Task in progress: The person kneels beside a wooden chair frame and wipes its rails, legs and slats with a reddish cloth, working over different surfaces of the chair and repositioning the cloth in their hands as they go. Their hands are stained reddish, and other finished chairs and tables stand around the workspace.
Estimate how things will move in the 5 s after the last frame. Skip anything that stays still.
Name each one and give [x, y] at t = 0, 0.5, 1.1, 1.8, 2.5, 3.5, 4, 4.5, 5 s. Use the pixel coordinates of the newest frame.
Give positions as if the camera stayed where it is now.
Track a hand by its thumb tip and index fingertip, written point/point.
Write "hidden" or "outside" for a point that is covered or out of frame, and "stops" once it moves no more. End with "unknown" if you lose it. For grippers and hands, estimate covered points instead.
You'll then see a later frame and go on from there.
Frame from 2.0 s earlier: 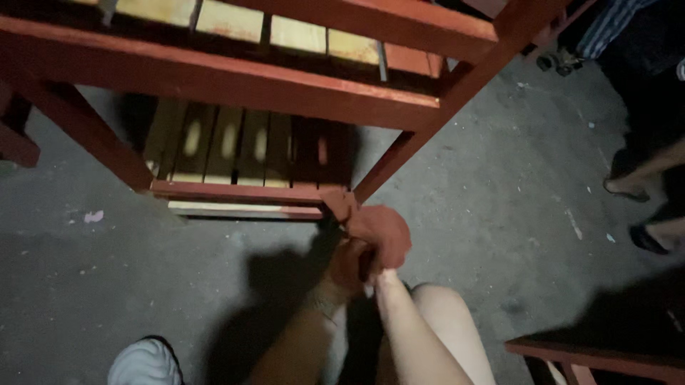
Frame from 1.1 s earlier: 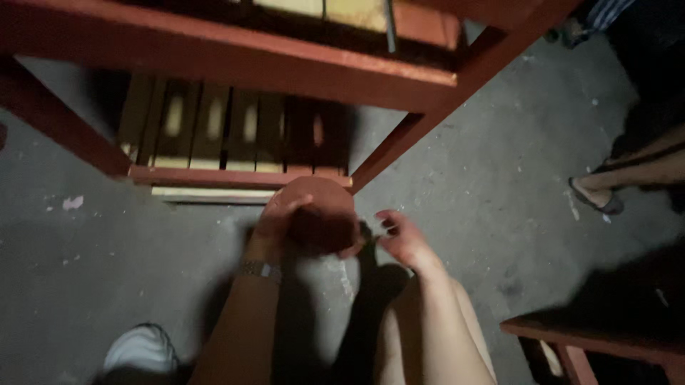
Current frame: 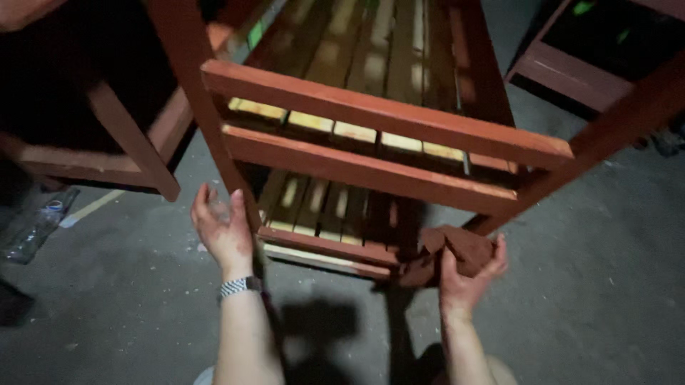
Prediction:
reddish-brown cloth: [449, 251] [455, 242] [486, 145] [458, 171] [495, 164] [497, 166] [434, 117] [317, 87] [489, 133]
partly red-stained slatted wooden frame: [359, 144] [358, 158] [380, 80] [388, 51] [394, 53] [392, 54] [390, 53] [398, 58] [394, 55]
left hand: [238, 194]/[212, 187] [252, 187]/[234, 176] [272, 74]/[253, 66] [281, 132]/[245, 123] [291, 126]/[264, 109] [293, 125]/[272, 109] [302, 128]/[282, 109] [281, 109]/[282, 98] [290, 107]/[284, 96]
right hand: [449, 248]/[497, 236] [464, 226]/[505, 215] [500, 123]/[547, 100] [467, 176]/[501, 165] [504, 117]/[496, 105] [494, 131]/[506, 122] [442, 109]/[450, 94] [323, 139]/[308, 90] [508, 135]/[521, 98]

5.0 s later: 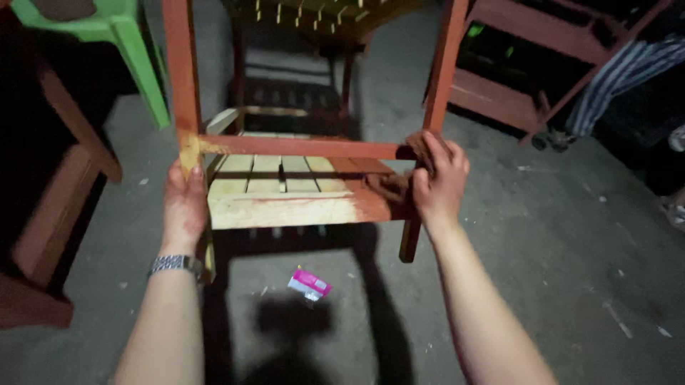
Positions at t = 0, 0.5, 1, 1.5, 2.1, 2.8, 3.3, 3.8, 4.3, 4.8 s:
reddish-brown cloth: [407, 171] [345, 178] [271, 186] [367, 171] [391, 157] [422, 160] [455, 190] [423, 167] [434, 190] [435, 198]
partly red-stained slatted wooden frame: [305, 96] [305, 94] [305, 98] [307, 96] [306, 75] [301, 67] [305, 73] stops
left hand: [195, 169]/[187, 155] [202, 168]/[195, 156] [216, 178]/[210, 165] [220, 167]/[208, 150] [230, 154]/[203, 135] [223, 153]/[197, 125] [229, 159]/[202, 132] [227, 154]/[201, 125] stops
right hand: [424, 170]/[429, 137] [333, 194]/[355, 167] [267, 227]/[270, 192] [353, 197]/[375, 169] [380, 185]/[392, 151] [419, 165]/[429, 140] [459, 171]/[460, 152] [421, 172]/[422, 141] [428, 177]/[432, 138] [421, 181]/[435, 133]

